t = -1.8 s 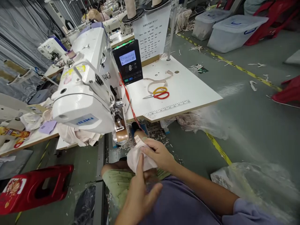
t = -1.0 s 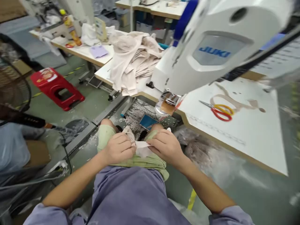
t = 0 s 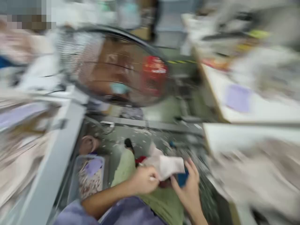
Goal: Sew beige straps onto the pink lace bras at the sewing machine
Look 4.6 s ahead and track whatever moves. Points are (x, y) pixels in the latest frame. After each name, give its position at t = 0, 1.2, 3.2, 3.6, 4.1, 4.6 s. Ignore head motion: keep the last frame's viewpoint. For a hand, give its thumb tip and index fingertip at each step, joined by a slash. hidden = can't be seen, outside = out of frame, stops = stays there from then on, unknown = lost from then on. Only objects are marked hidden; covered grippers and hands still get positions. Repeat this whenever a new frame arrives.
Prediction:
pink lace bra: (160, 164) (24, 145) outside outside outside outside
left hand: (154, 176)/(154, 178) (23, 137)/(30, 138) outside outside unknown
right hand: (169, 173)/(174, 160) (14, 140)/(38, 141) outside (39, 120)/(44, 121) (41, 120)/(45, 121) outside

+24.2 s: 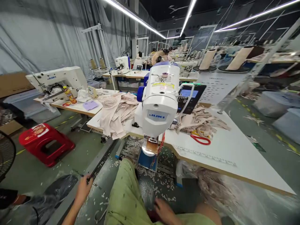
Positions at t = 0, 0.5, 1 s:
pink lace bra: hidden (121, 98) (95, 101)
left hand: (93, 176)/(92, 175) (120, 104)/(116, 102) (87, 111)/(87, 114)

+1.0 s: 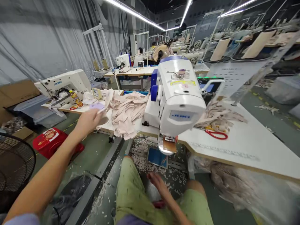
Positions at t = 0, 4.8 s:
right hand: (148, 168)/(145, 169) outside

